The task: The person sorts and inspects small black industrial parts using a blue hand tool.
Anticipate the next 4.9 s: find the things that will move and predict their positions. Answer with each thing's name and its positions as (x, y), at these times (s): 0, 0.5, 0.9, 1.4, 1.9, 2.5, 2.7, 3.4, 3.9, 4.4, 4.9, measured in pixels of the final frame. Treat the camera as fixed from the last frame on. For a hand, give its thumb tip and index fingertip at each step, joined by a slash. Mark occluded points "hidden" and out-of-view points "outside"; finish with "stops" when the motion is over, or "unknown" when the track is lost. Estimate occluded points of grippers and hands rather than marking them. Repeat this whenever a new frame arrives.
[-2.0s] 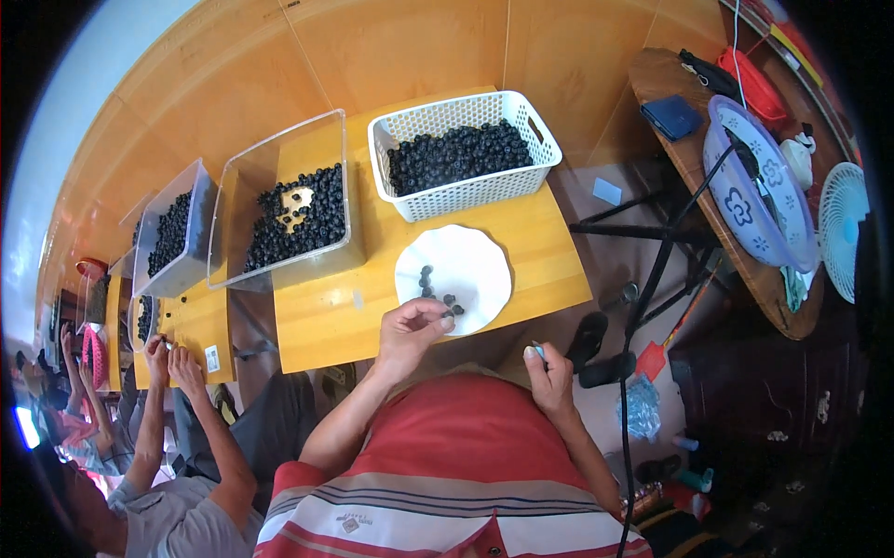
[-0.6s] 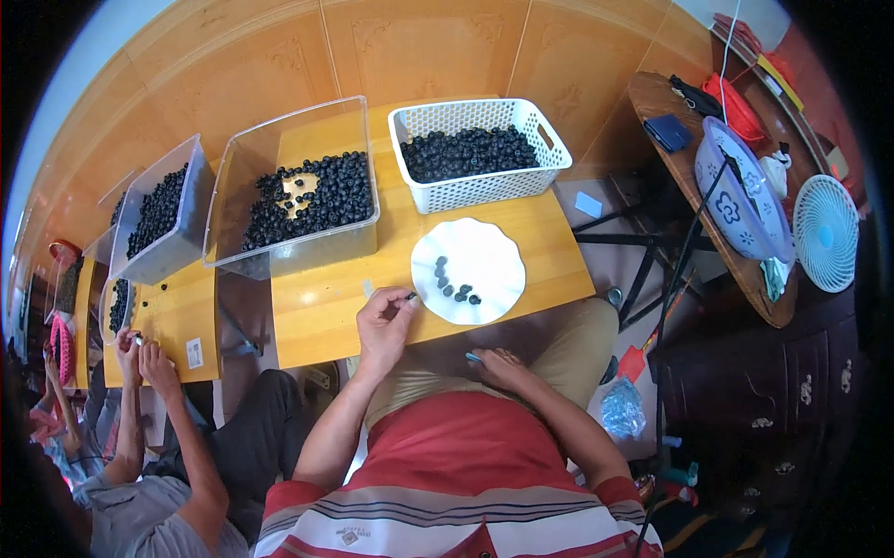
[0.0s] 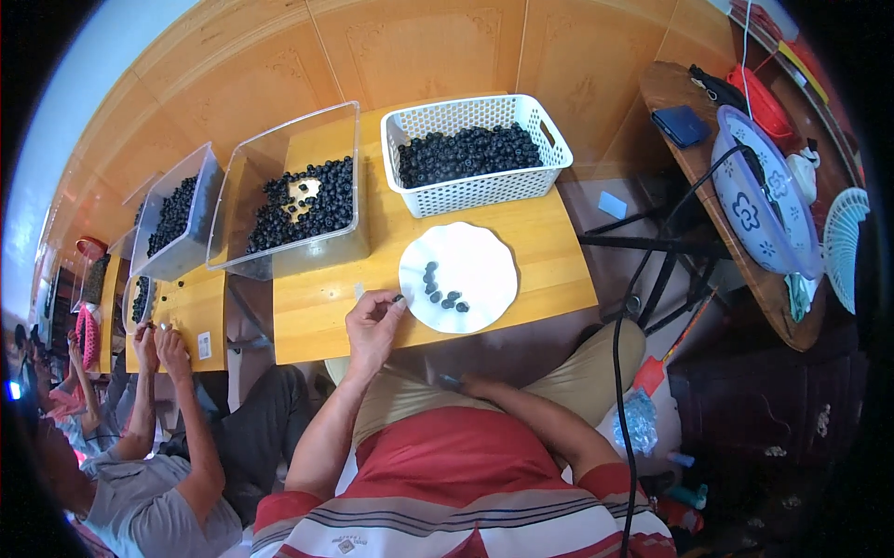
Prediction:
blue-tipped hand tool: (450, 379) (443, 401) (445, 394) (448, 385) (451, 374) (463, 373) (476, 376) (481, 352) (479, 363) (477, 375) (471, 378)
small black round part: (398, 299) (401, 308) (397, 311) (400, 307) (401, 301) (405, 304) (410, 307) (440, 324) (442, 342) (449, 358) (443, 368)
left hand: (401, 304)/(397, 297) (396, 314)/(391, 309) (400, 316)/(394, 312) (404, 311)/(400, 307) (406, 306)/(402, 301) (405, 307)/(403, 301) (411, 313)/(410, 307) (427, 328)/(432, 315) (426, 346)/(433, 331) (431, 363)/(438, 349) (428, 372)/(437, 359)
right hand: (453, 390)/(461, 386) (520, 448)/(523, 442) (445, 383)/(453, 380) (452, 385)/(460, 381) (454, 381)/(462, 374) (459, 378)/(468, 375) (469, 382)/(477, 377) (490, 355)/(481, 338) (477, 373)/(482, 346) (472, 384)/(481, 362) (471, 382)/(474, 363)

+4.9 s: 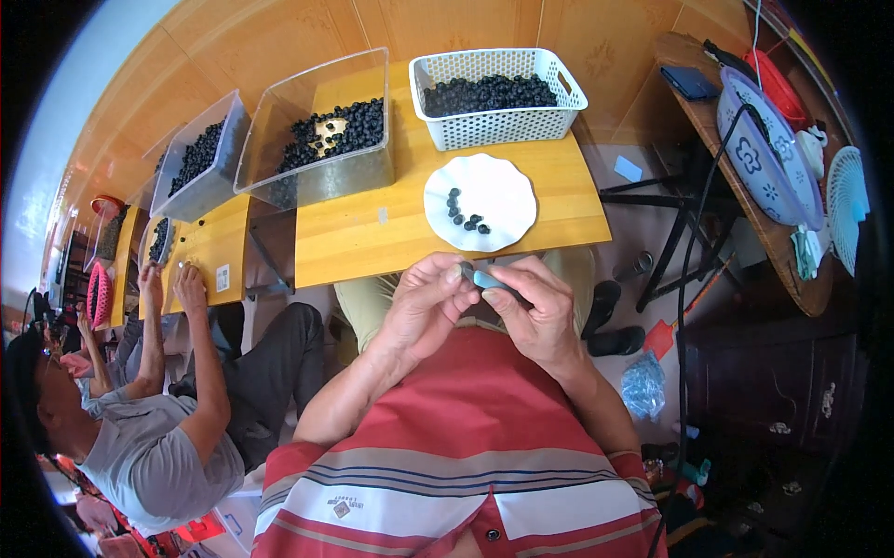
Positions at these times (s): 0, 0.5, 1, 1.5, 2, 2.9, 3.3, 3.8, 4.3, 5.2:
blue-tipped hand tool: (492, 282) (494, 290) (497, 286) (500, 288) (533, 295) (551, 301) (550, 298) (530, 270) (505, 267) (501, 277)
small black round part: (465, 269) (462, 273) (466, 282) (468, 280) (471, 228) hidden hidden hidden hidden hidden
small black round part: (469, 226) (469, 226) (469, 226) (469, 226) hidden hidden (481, 211) (481, 211) (486, 242) (484, 261)
left hand: (450, 273)/(459, 261) (448, 274)/(457, 265) (451, 283)/(461, 272) (453, 283)/(462, 274) (464, 231)/(465, 224) (473, 219)/(479, 214) (477, 217)/(484, 213) (469, 210)/(470, 204) (471, 246)/(477, 237) (469, 261)/(476, 254)
right hand: (491, 286)/(495, 268) (490, 301)/(498, 277) (490, 298)/(500, 276) (497, 295)/(504, 274) (530, 299)/(531, 287) (551, 303)/(547, 297) (549, 300)/(545, 294) (531, 274)/(528, 268) (504, 273)/(509, 258) (497, 286)/(508, 267)

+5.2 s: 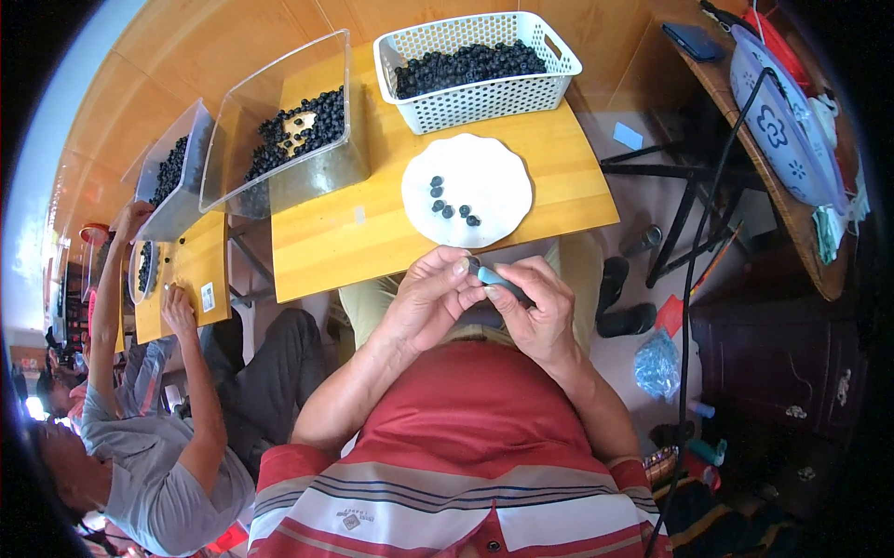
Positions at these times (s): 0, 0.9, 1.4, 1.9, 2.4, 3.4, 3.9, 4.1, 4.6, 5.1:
blue-tipped hand tool: (494, 279) (493, 292) (495, 288) (510, 285) (532, 287) (527, 297) (524, 284) (513, 276) (495, 279) (492, 286)
small black round part: (472, 265) (465, 270) (469, 274) (472, 242) hidden hidden hidden hidden hidden hidden
small black round part: (474, 220) (474, 220) (474, 220) (474, 220) (474, 220) (468, 221) (464, 222) (465, 234) (473, 260) (471, 267)
left hand: (456, 264)/(464, 254) (452, 275)/(460, 267) (451, 275)/(461, 270) (457, 243)/(462, 235) (468, 154)/(469, 137) (469, 229)/(487, 216) (454, 221)/(457, 210) (451, 232)/(457, 224) (456, 253)/(469, 256) (453, 263)/(470, 265)
right hand: (490, 289)/(502, 267) (491, 301)/(498, 278) (493, 297)/(500, 275) (509, 293)/(514, 277) (531, 294)/(534, 282) (527, 301)/(529, 293) (523, 291)/(524, 281) (513, 284)/(517, 271) (494, 287)/(501, 268) (488, 295)/(499, 275)

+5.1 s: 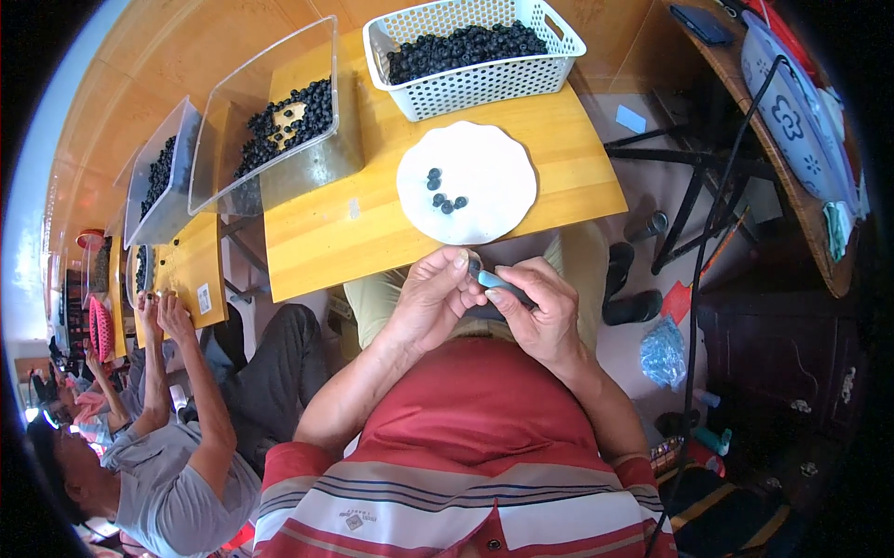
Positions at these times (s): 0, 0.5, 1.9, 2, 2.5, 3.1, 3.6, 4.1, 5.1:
blue-tipped hand tool: (496, 282) (495, 283) (491, 296) (489, 295) (500, 290) (502, 290) (515, 291) (524, 290) (521, 285)
small black round part: (474, 262) (471, 268) (464, 280) (462, 279) (466, 284) (466, 273) hidden hidden hidden
small black round part: (460, 202) (460, 202) (460, 202) (460, 202) (460, 202) (460, 202) (460, 202) (463, 201) (469, 231)
left hand: (454, 259)/(472, 260) (454, 262)/(471, 264) (448, 273)/(463, 275) (446, 273)/(461, 275) (450, 277)/(463, 281) (448, 267)/(464, 271) (452, 65)/(444, 59) (462, 204)/(465, 193) (466, 244)/(472, 225)
right hand: (492, 291)/(503, 270) (493, 292)/(500, 271) (491, 305)/(498, 286) (490, 304)/(496, 285) (500, 295)/(506, 279) (502, 297)/(505, 279) (516, 298)/(520, 284) stops

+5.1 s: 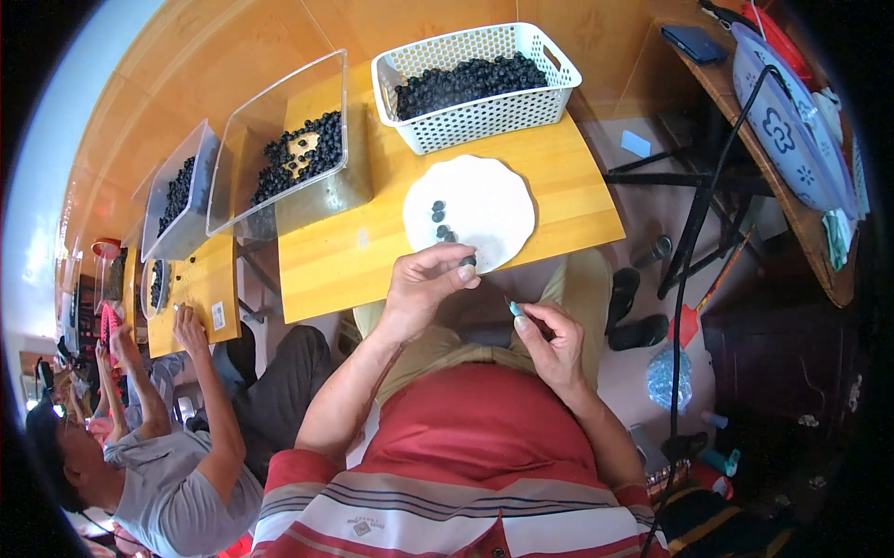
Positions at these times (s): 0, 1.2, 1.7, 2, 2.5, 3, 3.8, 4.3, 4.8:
blue-tipped hand tool: (520, 312) (499, 320) (499, 323) (495, 325) (497, 334) (497, 340) (497, 343) (507, 331) (525, 330)
small black round part: (468, 261) (477, 310) (468, 309) (470, 314) (472, 326) (470, 333) (467, 335) (476, 317) hidden
left hand: (467, 274)/(472, 255) (466, 314)/(470, 299) (454, 310)/(459, 298) (456, 314)/(463, 302) (459, 325)/(464, 316) (459, 329)/(463, 326) (454, 334)/(463, 328) (466, 322)/(470, 303) (454, 120)/(450, 106)
right hand: (518, 320)/(520, 309) (499, 323)/(504, 307) (496, 330)/(502, 312) (492, 334)/(500, 315) (496, 341)/(500, 322) (496, 347)/(502, 328) (497, 349)/(502, 330) (507, 338)/(512, 322) (526, 337)/(528, 323)

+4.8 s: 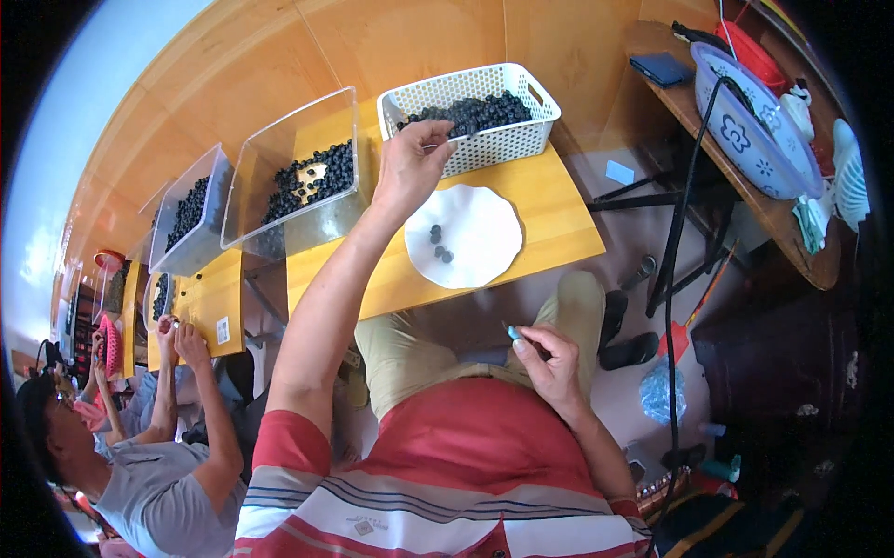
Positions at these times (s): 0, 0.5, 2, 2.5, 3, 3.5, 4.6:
blue-tipped hand tool: (518, 336) (519, 343) (510, 328) (494, 329) (493, 332) (491, 336) (491, 342)
small black round part: (447, 257) (448, 257) (470, 295) (471, 313) (472, 323) (472, 327) (469, 334)
left hand: (453, 151)/(450, 138) (441, 264)/(449, 254) (462, 304)/(466, 288) (464, 323)/(466, 309) (466, 332)/(469, 319) (467, 335)/(466, 323) (463, 343)/(461, 331)
right hand: (519, 342)/(521, 331) (518, 347)/(520, 337) (510, 334)/(511, 323) (493, 336)/(498, 320) (491, 340)/(496, 324) (491, 343)/(496, 327) (491, 349)/(494, 333)

